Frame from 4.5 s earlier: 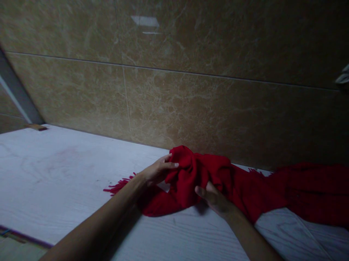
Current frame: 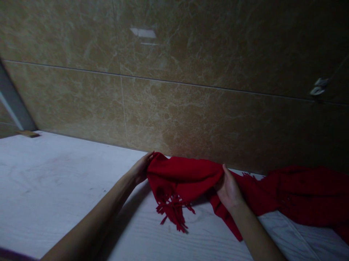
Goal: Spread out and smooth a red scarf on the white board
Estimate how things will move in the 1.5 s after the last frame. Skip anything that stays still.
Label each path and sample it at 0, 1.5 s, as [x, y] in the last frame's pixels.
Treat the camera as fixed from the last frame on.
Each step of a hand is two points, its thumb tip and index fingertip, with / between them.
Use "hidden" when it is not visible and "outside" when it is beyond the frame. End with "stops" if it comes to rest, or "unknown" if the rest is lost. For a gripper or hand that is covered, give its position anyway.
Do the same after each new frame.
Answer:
right hand: [220, 162]/[211, 162] [215, 173]/[224, 176]

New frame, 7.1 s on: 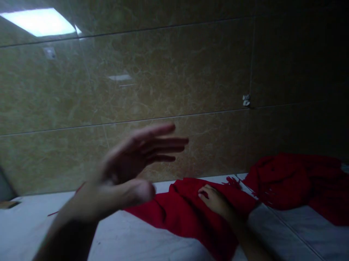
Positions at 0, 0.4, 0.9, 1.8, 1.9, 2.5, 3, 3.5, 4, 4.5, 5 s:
red fringed scarf: [166, 210] [169, 210] [148, 200] [143, 200] [143, 200] [151, 201] [162, 202] [164, 221] [163, 225] [163, 221] [167, 217]
left hand: [149, 176]/[157, 173] [165, 194]/[167, 191] [128, 183]/[129, 182] [174, 205]/[177, 205] [173, 205]/[177, 205] [175, 216]/[179, 218] [173, 215]/[173, 216] [171, 199]/[170, 189] [173, 204]/[178, 202] [168, 201]/[173, 195] [163, 206]/[164, 188]
right hand: [200, 194]/[198, 195] [201, 195]/[197, 189] [201, 183]/[198, 183] [196, 191]/[196, 193] [195, 193]/[195, 193] [190, 191]/[191, 191] [190, 193]/[192, 189] [182, 218]/[179, 205] [179, 206]/[176, 194] [180, 198]/[180, 195] [194, 196]/[197, 196]

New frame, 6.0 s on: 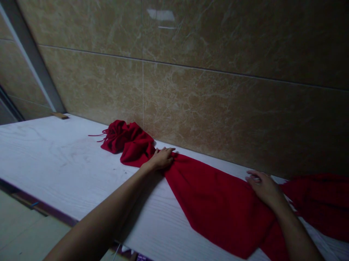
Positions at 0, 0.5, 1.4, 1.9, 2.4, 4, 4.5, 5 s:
red fringed scarf: [188, 178] [192, 180] [189, 176] [183, 180] [187, 168] [192, 178] [189, 194] [181, 195]
left hand: [171, 158]/[174, 149] [202, 184]/[203, 175] [190, 190]/[192, 164] [199, 188]/[199, 170] [190, 184]/[188, 163] [114, 150]/[118, 150] [78, 162]/[76, 161] unknown
right hand: [247, 176]/[244, 173] [234, 176]/[236, 180] [255, 202]/[250, 189] unknown

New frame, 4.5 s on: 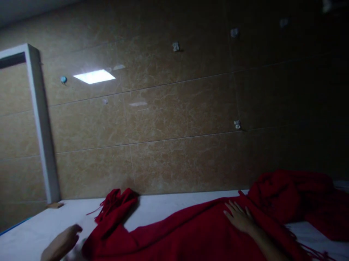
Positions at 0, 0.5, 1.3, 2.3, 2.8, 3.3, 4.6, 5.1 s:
red fringed scarf: [180, 236] [181, 249] [173, 252] [174, 249] [174, 255] [171, 249] [177, 248] [167, 247]

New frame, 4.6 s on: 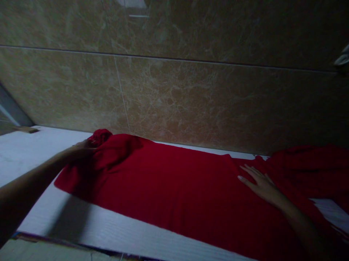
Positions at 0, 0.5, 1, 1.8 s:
red fringed scarf: [174, 187] [165, 185] [169, 187] [160, 195]
right hand: [238, 175]/[238, 166] [238, 175]/[238, 166] [238, 176]/[238, 166] [224, 176]/[227, 164]

